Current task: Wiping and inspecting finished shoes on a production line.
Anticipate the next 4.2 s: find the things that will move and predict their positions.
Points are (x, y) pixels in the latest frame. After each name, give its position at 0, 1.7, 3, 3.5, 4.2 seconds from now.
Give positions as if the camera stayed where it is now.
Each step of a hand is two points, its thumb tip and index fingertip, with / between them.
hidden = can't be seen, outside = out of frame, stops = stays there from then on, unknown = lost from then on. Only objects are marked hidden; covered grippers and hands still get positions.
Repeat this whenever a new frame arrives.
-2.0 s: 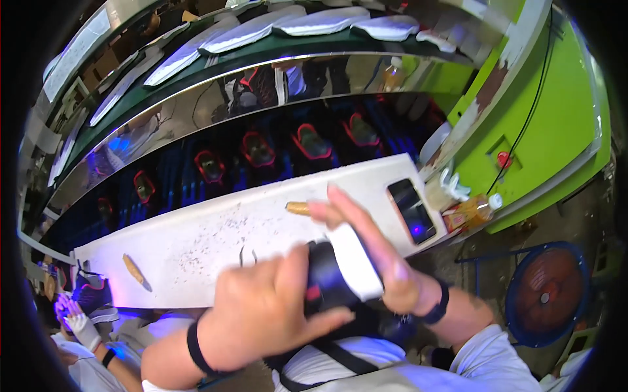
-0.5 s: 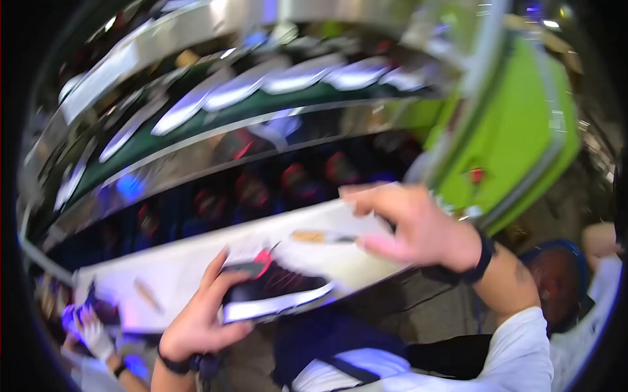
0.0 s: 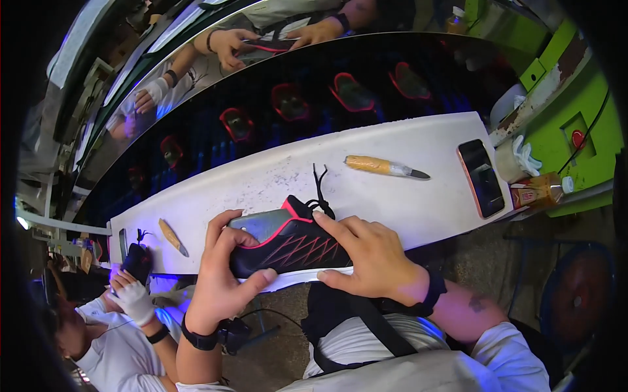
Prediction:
black sneaker upper with pink trim: hidden (285, 127) (277, 194) (388, 240) (379, 277)
white shoe sole with black tread: hidden hidden (456, 253) (405, 301) (396, 339)
left hand: (270, 278)/(250, 247) (307, 117)/(269, 118) (325, 254)/(327, 232) (395, 258)/(365, 215) (391, 351)/(356, 337)
right hand: (325, 276)/(324, 215) outside (482, 263)/(466, 248) (442, 292)/(434, 279) (409, 352)/(431, 320)

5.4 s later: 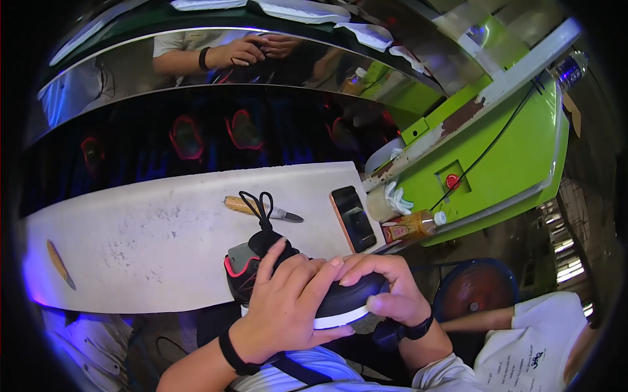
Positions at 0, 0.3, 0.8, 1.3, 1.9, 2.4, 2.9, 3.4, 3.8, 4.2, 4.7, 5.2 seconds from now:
black sneaker upper with pink trim: (299, 281) (271, 292) (235, 332) (218, 315) (212, 308) (181, 293) (230, 235) (223, 230) (224, 227) (210, 233) (275, 224) (313, 296)
white shoe sole with black tread: (334, 318) (316, 350) (278, 381) (247, 353) (251, 360) (192, 331) (242, 270) (260, 227) (262, 189) (280, 203) (304, 202) (360, 292)
left hand: (351, 329)/(338, 263) (317, 365)/(291, 312) outside/(223, 382) (250, 391)/(203, 363) (243, 391)/(194, 343) (178, 361)/(139, 300) (177, 283)/(177, 278) (229, 244)/(199, 173) (235, 262)/(196, 194) (212, 260)/(182, 196) (273, 261)/(241, 198) (318, 322)/(294, 276)
right hand: (376, 311)/(343, 281) (447, 305)/(327, 303) (277, 386)/(287, 360) (253, 350)/(262, 316) (257, 360)/(262, 351) (208, 335)/(215, 303) (274, 259)/(282, 221) (281, 172)/(244, 138) (260, 188)/(249, 137) (325, 171)/(288, 148) (332, 189)/(288, 147) (400, 323)/(333, 253)

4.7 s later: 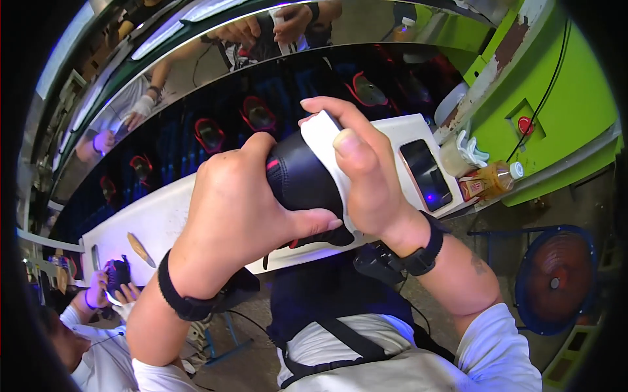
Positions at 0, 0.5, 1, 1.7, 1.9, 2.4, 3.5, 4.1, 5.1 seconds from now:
black sneaker upper with pink trim: (304, 186) (342, 258) (367, 196) (247, 273) (253, 259) (276, 224) (273, 231) (264, 231) (283, 231)
white shoe sole with black tread: (332, 162) (393, 256) (389, 170) (266, 315) (263, 298) (285, 259) (296, 249) (284, 254) (289, 252)
knife-like tool with yellow taped handle: (328, 176) (328, 176) (328, 176) (328, 176) (328, 176) (328, 176) (318, 177) (264, 186) (318, 176)
left hand: (314, 224)/(274, 167) (360, 289)/(322, 237) (369, 262)/(334, 181) (268, 335)/(233, 277) (250, 329)/(221, 270) (245, 301)/(236, 214) (309, 257)/(277, 206) (296, 267)/(265, 213) (295, 265)/(271, 219)
right hand: (339, 141)/(309, 111) (420, 299)/(365, 212) (389, 160)/(355, 125) (286, 303)/(280, 230) (302, 279)/(294, 222) (321, 267)/(320, 215) (323, 155)/(316, 162) (262, 171)/(265, 198) (310, 163)/(312, 168)

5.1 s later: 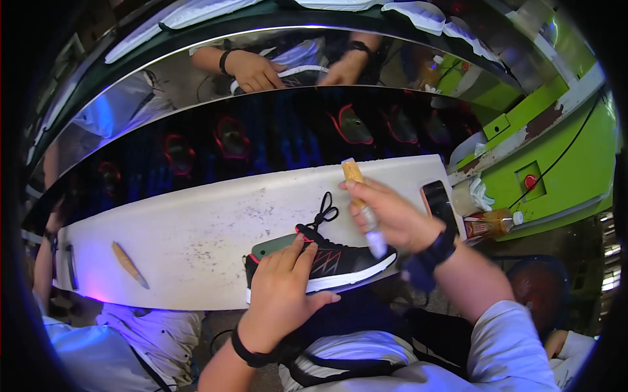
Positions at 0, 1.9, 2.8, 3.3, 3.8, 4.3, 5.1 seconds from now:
black sneaker upper with pink trim: hidden (203, 163) (222, 210) (251, 268) (385, 299) (388, 290) (391, 314)
white shoe sole with black tread: hidden hidden hidden (405, 314) (408, 330) (410, 345) (405, 355)
knife-like tool with yellow taped handle: (363, 206) (383, 222) stops
left hand: (333, 296)/(309, 246) (212, 153)/(205, 146) (288, 329)/(274, 302) (279, 276)/(259, 260) (344, 300)/(371, 251) (394, 300)/(365, 251) (395, 372)/(373, 363)

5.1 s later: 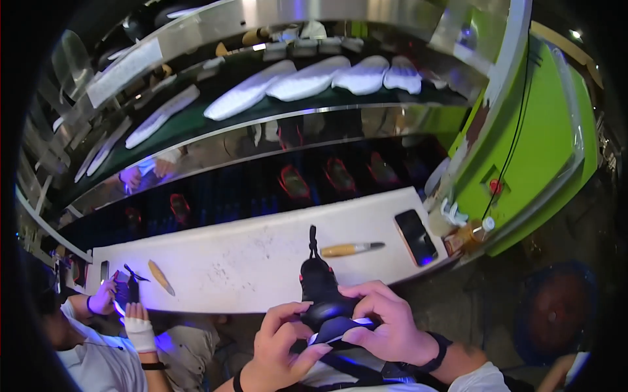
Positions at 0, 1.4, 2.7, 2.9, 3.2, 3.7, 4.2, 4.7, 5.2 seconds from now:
black sneaker upper with pink trim: (322, 292) (358, 285) (349, 280) (302, 295) (304, 316) (312, 308) (296, 305) (272, 298) (311, 268)
white shoe sole with black tread: (339, 331) (376, 314) (359, 307) (316, 328) (324, 352) (324, 347) (305, 345) (274, 329) (327, 289)
left hand: (333, 347)/(311, 331) (375, 328)/(359, 317) (347, 326)/(356, 270) (306, 349)/(269, 316) (320, 378)/(286, 340) (317, 371)/(293, 342) (300, 356)/(278, 326) (266, 341)/(235, 302) (278, 320)/(273, 288)
right hand: (342, 339)/(359, 321) (403, 302)/(390, 283) (422, 275)/(362, 271) (323, 351)/(315, 315) (323, 360)/(334, 338) (321, 359)/(331, 332) (311, 350)/(316, 334) (273, 336)/(288, 315) (345, 272)/(348, 236)

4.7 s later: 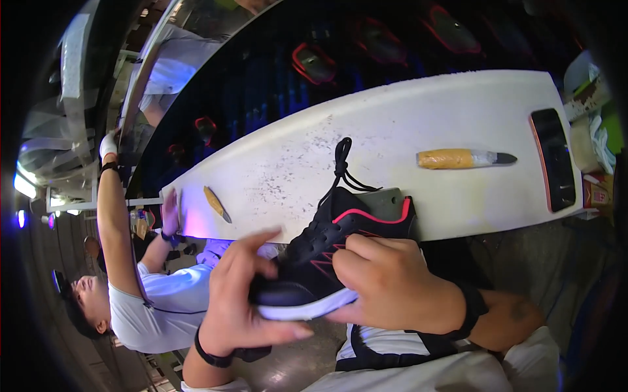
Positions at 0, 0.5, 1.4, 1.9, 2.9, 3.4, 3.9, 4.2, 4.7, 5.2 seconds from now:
black sneaker upper with pink trim: (334, 250) (402, 207) (337, 173) (400, 194) (392, 167) (350, 197) (464, 283) (476, 283) (402, 291) (334, 261)
white shoe sole with black tread: (329, 304) (425, 250) (436, 138) (452, 165) (447, 156) (415, 182) (517, 272) (523, 268) (463, 308) (339, 309)
left hand: (312, 326)/(273, 262) (340, 284)/(346, 215) (339, 213)/(310, 134) (413, 230)/(365, 136) (407, 214)/(359, 109) (374, 235)/(318, 159) (454, 306)/(420, 241) (458, 307)/(436, 240) (398, 323)/(376, 207) (329, 322)/(303, 273)
right hand: (329, 308)/(355, 282) (464, 250)/(480, 155) (492, 92)/(450, 51) (515, 173)/(418, 57) (434, 106)/(411, 41) (443, 127)/(386, 73) (572, 323)/(500, 157) (551, 282)/(517, 185) outside/(510, 195) (359, 309)/(352, 231)

